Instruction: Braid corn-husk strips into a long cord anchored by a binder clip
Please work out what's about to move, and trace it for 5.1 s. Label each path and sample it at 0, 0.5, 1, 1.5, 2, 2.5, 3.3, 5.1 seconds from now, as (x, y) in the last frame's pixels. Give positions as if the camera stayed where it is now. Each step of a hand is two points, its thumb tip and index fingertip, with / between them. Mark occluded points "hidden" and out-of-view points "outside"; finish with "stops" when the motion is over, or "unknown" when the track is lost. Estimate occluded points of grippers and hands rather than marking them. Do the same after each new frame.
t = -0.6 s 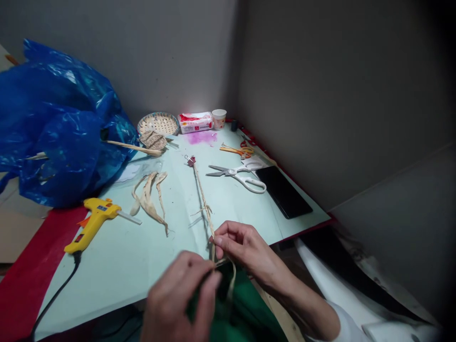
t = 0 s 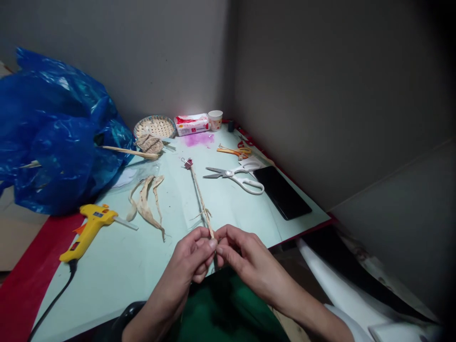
left hand: (217, 235)/(215, 242) (220, 240)/(220, 249) (216, 242)/(220, 245) (214, 249)/(209, 243) (202, 284)/(211, 286) (210, 256)/(210, 250) (219, 239)/(212, 252) unknown
right hand: (216, 244)/(213, 250) (232, 250)/(234, 265) (230, 276)/(221, 268) (208, 249)/(204, 245) (209, 246)/(204, 258) (214, 245)/(210, 260) (220, 250)/(217, 243) (158, 188)/(162, 191)

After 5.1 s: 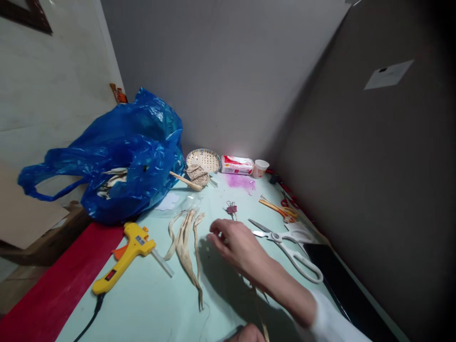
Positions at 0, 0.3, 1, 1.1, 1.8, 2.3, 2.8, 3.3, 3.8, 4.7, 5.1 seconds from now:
braided corn-husk cord: hidden hidden (251, 288) (253, 292) (296, 332) (296, 332) (296, 332) (296, 332) (271, 304) (273, 300) (272, 298)
narrow corn-husk strip: (197, 245) (205, 241) (293, 275) (297, 283) (297, 326) (307, 338) outside outside outside outside outside
right hand: (212, 236)/(211, 238) (205, 229)/(205, 231) (296, 279)/(296, 292) (299, 287)/(300, 301) outside outside outside outside outside outside outside

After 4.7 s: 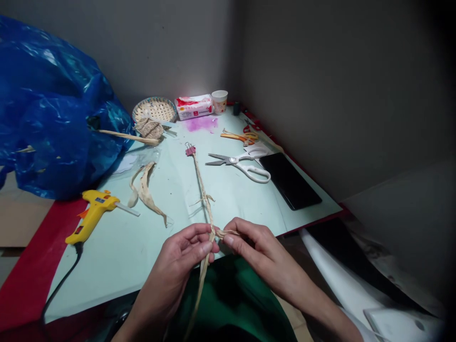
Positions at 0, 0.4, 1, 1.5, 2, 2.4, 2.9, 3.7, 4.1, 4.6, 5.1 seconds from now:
narrow corn-husk strip: (224, 235) (225, 232) (224, 234) (232, 244) (219, 235) (224, 250) hidden hidden hidden hidden hidden
left hand: (216, 238)/(216, 228) (218, 236)/(216, 235) (220, 231)/(216, 238) (219, 230)/(217, 242) (220, 232)/(218, 241) (219, 233)/(217, 243) (215, 236)/(218, 247) (215, 248)/(216, 257) (208, 250)/(216, 252) (202, 267)/(208, 267) (209, 277)/(217, 266)
right hand: (224, 233)/(224, 250) (225, 231)/(228, 248) (227, 232)/(230, 251) (247, 228)/(235, 217) (230, 253)/(215, 230) (236, 247)/(224, 234) (220, 246)/(208, 248) (217, 244)/(205, 247) (215, 241)/(209, 250) (214, 243)/(210, 253) (214, 238)/(216, 258)

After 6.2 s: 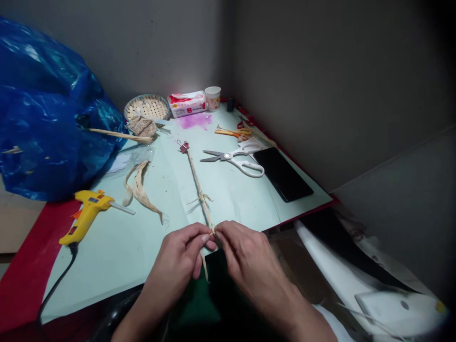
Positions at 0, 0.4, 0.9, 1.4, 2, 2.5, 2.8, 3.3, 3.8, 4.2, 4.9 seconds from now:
left hand: (211, 232)/(216, 242) (217, 226)/(218, 242) (220, 227)/(219, 240) (221, 225)/(221, 238) (219, 228)/(220, 243) (213, 232)/(212, 250) (209, 233)/(208, 254) (199, 252)/(207, 252) (209, 268)/(217, 263) (220, 237)/(222, 232) (212, 234)/(211, 231)
right hand: (221, 235)/(216, 249) (223, 234)/(216, 247) (226, 233)/(227, 246) (225, 242)/(219, 248) (229, 269)/(218, 240) (215, 242)/(213, 250) (210, 239)/(207, 249) (210, 239)/(204, 246) (206, 235)/(205, 250) (213, 232)/(206, 238) (217, 233)/(211, 241)

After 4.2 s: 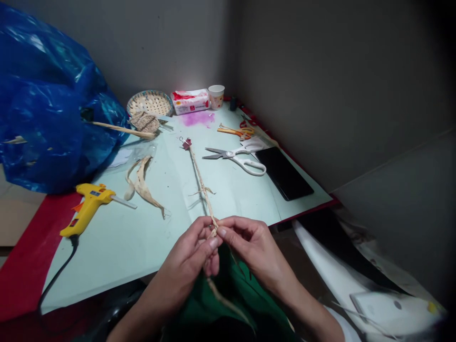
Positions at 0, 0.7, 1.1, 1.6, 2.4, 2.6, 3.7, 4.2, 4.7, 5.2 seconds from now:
left hand: (223, 231)/(224, 227) (215, 228)/(214, 226) (222, 227)/(222, 237) (226, 223)/(223, 229) (224, 221)/(218, 229) (226, 220)/(221, 229) (228, 221)/(223, 229) (221, 225)/(216, 229) (217, 231)/(213, 233) (206, 237)/(213, 234)
right hand: (217, 226)/(209, 232) (219, 227)/(214, 235) (224, 222)/(218, 229) (226, 224)/(218, 219) (222, 227)/(228, 235) (222, 227)/(228, 235) (237, 238)/(230, 241) (231, 252)/(218, 246) (229, 252)/(229, 256) (209, 228)/(202, 235)

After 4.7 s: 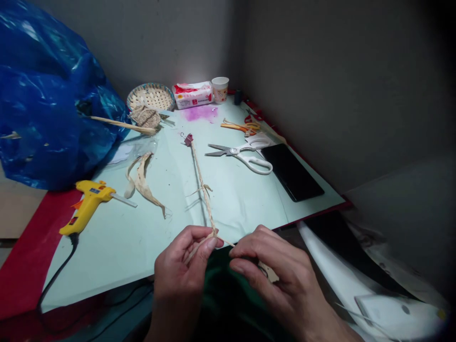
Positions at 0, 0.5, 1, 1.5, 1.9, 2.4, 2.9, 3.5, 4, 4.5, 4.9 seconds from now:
left hand: (220, 235)/(216, 237) (208, 240)/(215, 237) (194, 245)/(194, 225) (185, 248)/(200, 242) (194, 244)/(192, 265) (204, 219)/(204, 225) (216, 220)/(211, 229) (213, 224)/(209, 226) (209, 222)/(205, 220) (206, 213)/(203, 224) (207, 216)/(204, 226)
right hand: (233, 259)/(233, 264) (211, 231)/(203, 238) (200, 235)/(191, 239) (199, 233)/(194, 248) (204, 232)/(204, 251) (213, 226)/(221, 251) (213, 234)/(214, 253) (213, 223)/(211, 227) (211, 225)/(209, 231) (210, 219)/(207, 224) (211, 217)/(211, 222)

